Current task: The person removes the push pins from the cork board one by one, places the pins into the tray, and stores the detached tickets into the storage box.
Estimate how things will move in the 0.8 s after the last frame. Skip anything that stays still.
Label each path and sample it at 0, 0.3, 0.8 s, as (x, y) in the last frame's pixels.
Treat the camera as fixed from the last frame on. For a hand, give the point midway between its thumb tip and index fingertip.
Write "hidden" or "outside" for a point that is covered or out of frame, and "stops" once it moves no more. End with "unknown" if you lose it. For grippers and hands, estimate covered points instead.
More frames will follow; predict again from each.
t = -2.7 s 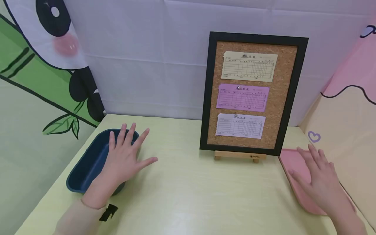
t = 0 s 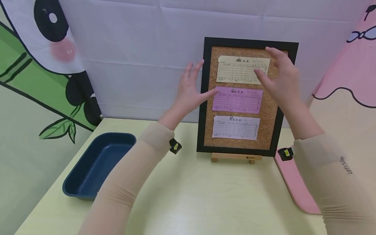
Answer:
left hand: (206, 75) (210, 74) (214, 70)
right hand: (254, 60) (246, 56) (238, 57)

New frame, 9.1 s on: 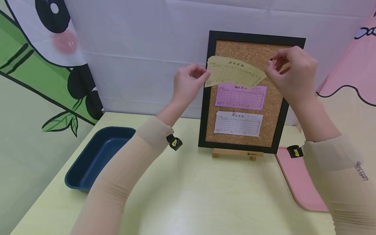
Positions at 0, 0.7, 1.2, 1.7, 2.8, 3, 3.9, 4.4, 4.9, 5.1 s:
yellow paper ticket: (234, 71) (218, 77) (186, 86) (164, 102) (140, 131) (130, 135) (104, 147) (107, 158) (111, 160) (112, 161)
small metal push pin: (271, 59) (300, 84) (318, 108) (320, 129) (307, 163) (306, 166) (306, 175) (304, 179) stops
left hand: (203, 74) (188, 82) (169, 91) (154, 103) (112, 118) (105, 119) (94, 122) (101, 136) (108, 139) (111, 139)
right hand: (268, 59) (297, 82) (314, 109) (314, 130) (302, 165) (302, 168) (300, 177) (298, 180) stops

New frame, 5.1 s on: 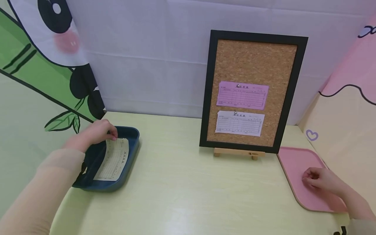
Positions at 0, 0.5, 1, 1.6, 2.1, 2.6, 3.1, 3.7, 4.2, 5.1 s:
left hand: (112, 139) (115, 140) (118, 136) (129, 124) (146, 117) (169, 114) (190, 109) (204, 96) (212, 87) (219, 87)
right hand: (297, 179) (296, 177) (299, 173) (302, 156) (297, 146) (284, 134) (272, 123) (252, 106) (238, 93) (235, 86)

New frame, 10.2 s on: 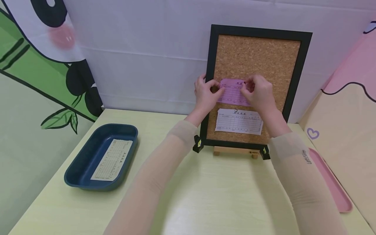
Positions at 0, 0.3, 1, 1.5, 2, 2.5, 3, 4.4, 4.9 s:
pink paper ticket: (241, 93) (239, 92) (230, 92) (217, 102) (209, 111) (193, 117) (163, 118) (101, 138) (100, 147)
small metal push pin: (244, 83) (249, 83) (268, 87) (282, 95) (300, 105) (318, 117) (323, 130) (317, 162) (313, 165)
left hand: (216, 89) (213, 88) (201, 89) (195, 94) (183, 97) (164, 100) (134, 101) (79, 120) (89, 126)
right hand: (239, 84) (243, 84) (263, 86) (278, 95) (297, 106) (314, 118) (318, 132) (312, 164) (308, 166)

